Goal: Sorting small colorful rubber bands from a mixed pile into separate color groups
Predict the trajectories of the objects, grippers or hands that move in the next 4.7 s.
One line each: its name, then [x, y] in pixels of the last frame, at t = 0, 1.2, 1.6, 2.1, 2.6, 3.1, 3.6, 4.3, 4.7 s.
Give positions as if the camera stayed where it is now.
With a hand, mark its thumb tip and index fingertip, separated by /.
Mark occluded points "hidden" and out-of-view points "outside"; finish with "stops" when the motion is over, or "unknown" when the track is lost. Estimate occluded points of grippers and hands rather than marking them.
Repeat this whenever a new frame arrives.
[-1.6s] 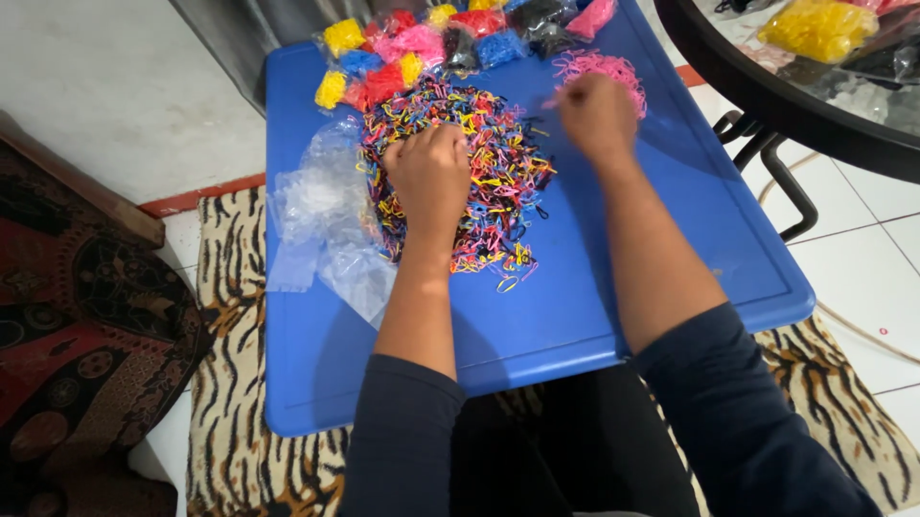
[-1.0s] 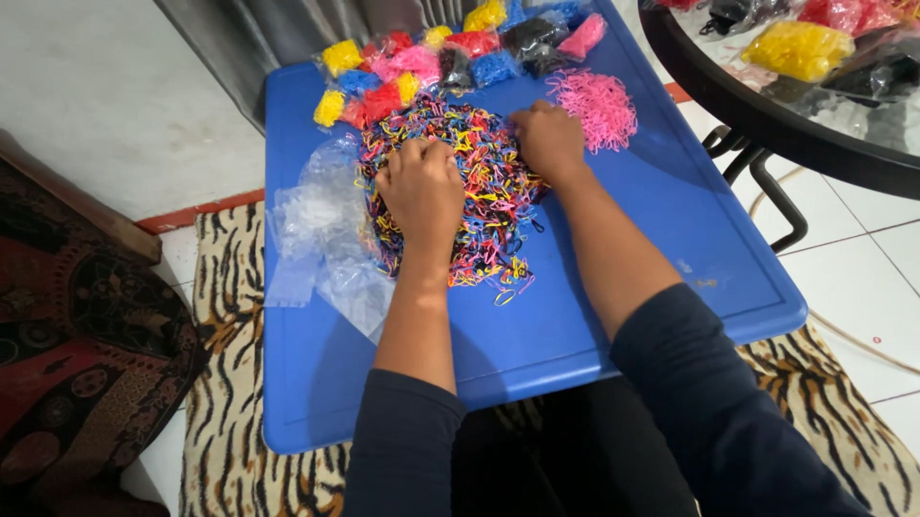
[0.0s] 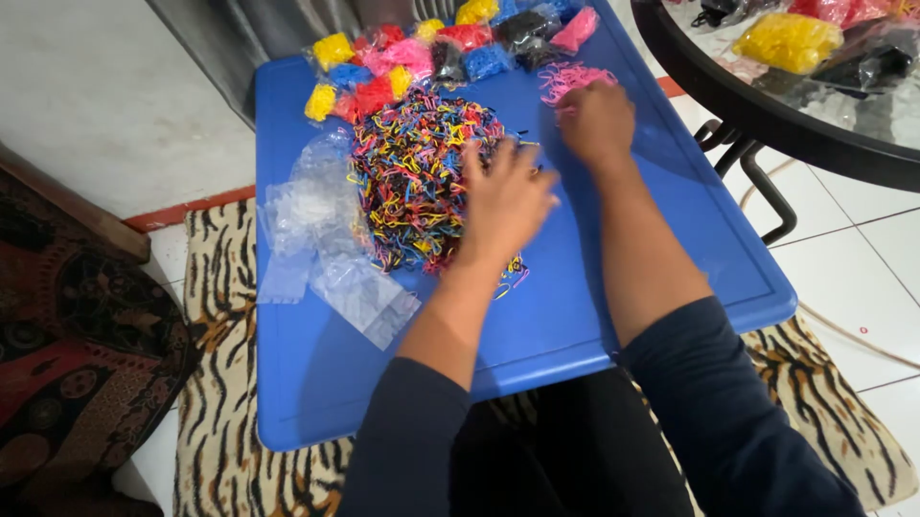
pink rubber bands: hidden [462, 154] [476, 140] [462, 148] hidden hidden hidden hidden hidden
left hand: [553, 203]/[550, 179] [430, 175]/[433, 163] [434, 160]/[444, 145] [447, 150]/[449, 150] [438, 154]/[454, 140] [450, 161]/[459, 153] [454, 163]/[460, 154] [497, 158]/[496, 147] [479, 146]/[486, 143]
right hand: [571, 110]/[560, 105] [460, 169]/[451, 152] [474, 146]/[472, 142] [465, 153]/[459, 143] [573, 114]/[563, 111] [611, 101]/[606, 108] [606, 118]/[590, 117] [496, 151]/[494, 150] [485, 150]/[481, 144]

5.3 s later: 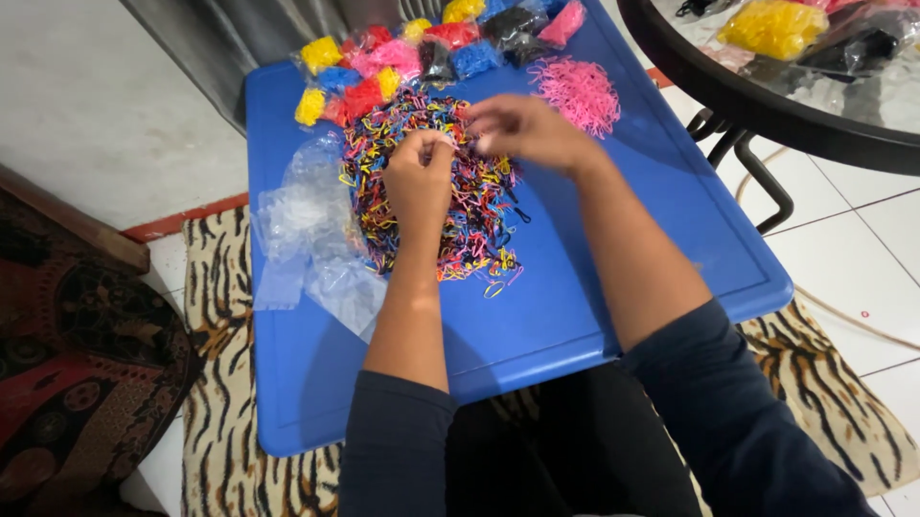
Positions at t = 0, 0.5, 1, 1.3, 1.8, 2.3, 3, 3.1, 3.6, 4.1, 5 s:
pink rubber bands: [479, 142] [558, 117] hidden hidden hidden hidden hidden hidden hidden hidden hidden
pink rubber bands: hidden hidden hidden [493, 150] [468, 152] [450, 151] [480, 145] [476, 143] [472, 138] hidden hidden
left hand: [444, 143]/[451, 144] [422, 155]/[429, 161] [407, 166]/[410, 164] [427, 164]/[434, 153] [435, 162]/[438, 159] [448, 162]/[449, 158] [450, 151]/[453, 155] [441, 161]/[440, 152] [468, 148]/[467, 125] [404, 155]/[410, 143] [430, 161]/[423, 137]
right hand: [480, 146]/[464, 117] [563, 116]/[555, 106] [529, 120]/[522, 117] [493, 157]/[493, 152] [467, 156]/[463, 148] [438, 158]/[439, 149] [486, 150]/[479, 146] [482, 145]/[477, 144] [471, 144]/[467, 141] [536, 86]/[537, 77] [438, 103]/[440, 84]

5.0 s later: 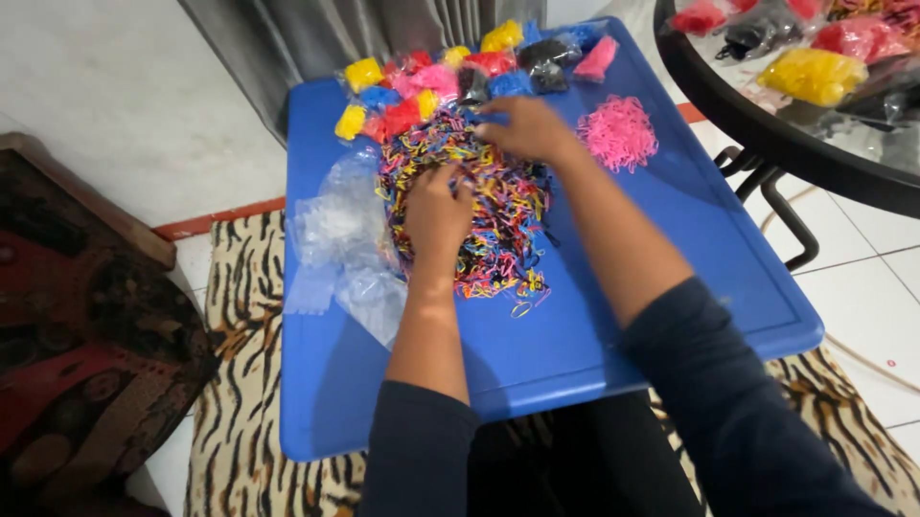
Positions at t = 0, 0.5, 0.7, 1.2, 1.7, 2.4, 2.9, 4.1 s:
left hand: [463, 183]/[458, 160] [416, 169]/[414, 155] [418, 168]/[416, 155] [458, 173]/[454, 160] [452, 180]/[453, 167] [482, 183]/[479, 168] [521, 213]/[517, 191] [473, 167]/[475, 168]
right hand: [475, 129]/[478, 111] [466, 185]/[454, 168] [476, 159]/[464, 140] [482, 195]/[463, 185] [455, 183]/[450, 162] [558, 123]/[560, 117] [534, 162]/[520, 149] [491, 153]/[486, 145]

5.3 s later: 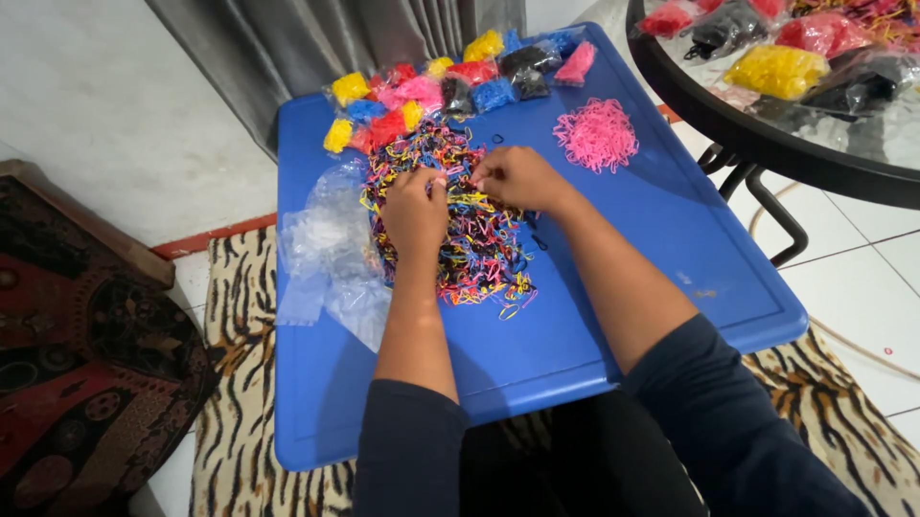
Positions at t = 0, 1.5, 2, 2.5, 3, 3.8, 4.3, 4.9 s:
pink rubber bands: [476, 180] [478, 155] hidden hidden hidden hidden hidden hidden
pink rubber bands: hidden hidden hidden [486, 162] [470, 161] [462, 169] [503, 147] hidden
left hand: [441, 185]/[442, 180] [440, 183]/[439, 173] [473, 197]/[458, 172] [450, 192]/[446, 169] [473, 177]/[462, 169] [455, 178]/[452, 178] [450, 177]/[458, 172] [461, 183]/[456, 164]
right hand: [472, 188]/[471, 182] [475, 153]/[471, 148] [538, 143]/[534, 140] [486, 167]/[484, 164] [466, 154]/[462, 155] [460, 164]/[457, 164] [507, 143]/[506, 142] [542, 139]/[540, 137]

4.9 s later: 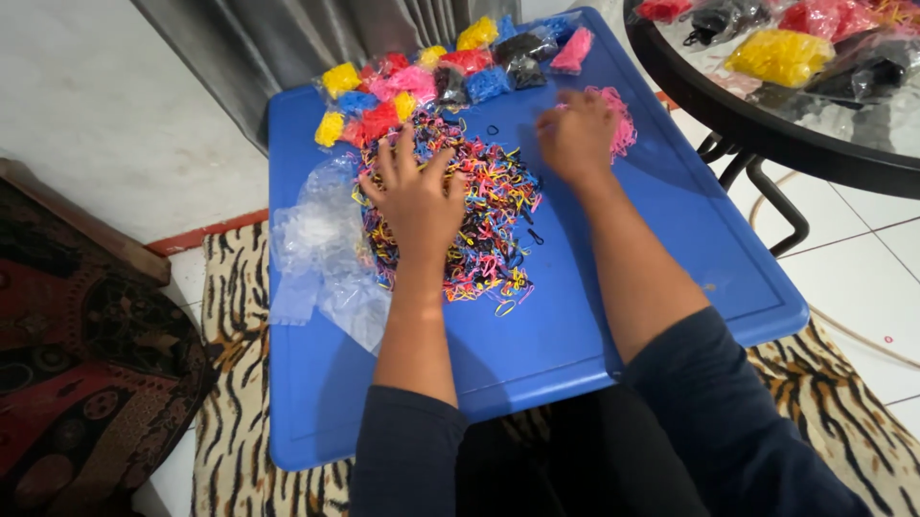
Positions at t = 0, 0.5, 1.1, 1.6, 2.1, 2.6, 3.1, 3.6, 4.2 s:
pink rubber bands: hidden [476, 151] [453, 161] [470, 145] [463, 151] [463, 148] [468, 143] [570, 120] hidden
left hand: [459, 175]/[453, 155] [438, 173]/[434, 171] [443, 178]/[435, 173] [443, 178]/[435, 164] [454, 170]/[449, 168] [457, 170]/[452, 158] [441, 173]/[442, 174] [405, 183]/[407, 181] [461, 188]/[457, 177]
right hand: [541, 127]/[539, 125] [473, 154]/[468, 147] [451, 158]/[450, 154] [461, 143]/[465, 136] [459, 147]/[459, 141] [461, 145]/[456, 144] [468, 143]/[462, 138] [581, 119]/[572, 106] [479, 170]/[477, 165]

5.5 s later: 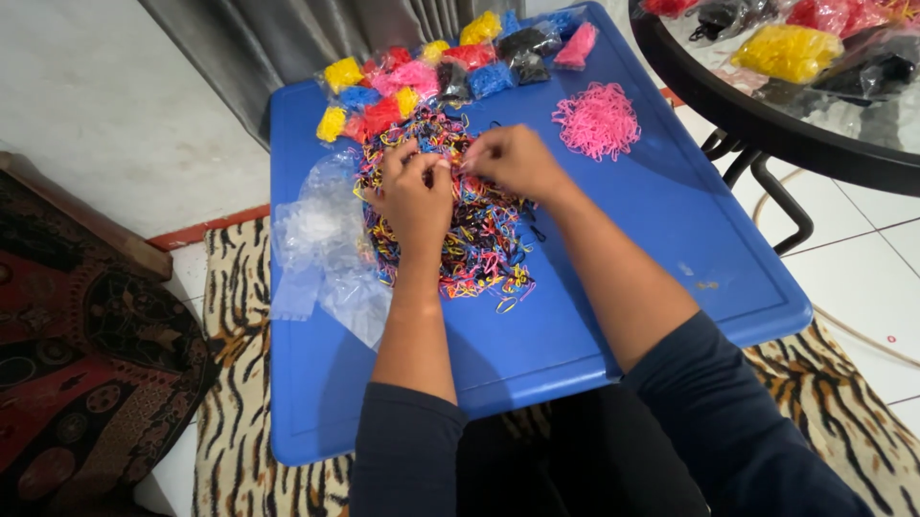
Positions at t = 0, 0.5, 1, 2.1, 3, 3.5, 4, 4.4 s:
pink rubber bands: [466, 164] [503, 141] hidden hidden [475, 169] [460, 155] [482, 146] [472, 158]
left hand: [441, 166]/[438, 164] [420, 164]/[422, 156] [350, 175]/[350, 165] [420, 153]/[407, 140] [451, 170]/[450, 160] [453, 173]/[451, 164] [471, 177]/[464, 163] [446, 159]/[447, 155]
right hand: [462, 169]/[463, 160] [504, 143]/[504, 141] [440, 117]/[442, 115] [463, 235]/[438, 197] [479, 181]/[472, 166] [460, 152]/[454, 146] [477, 149]/[476, 140] [467, 154]/[465, 149]

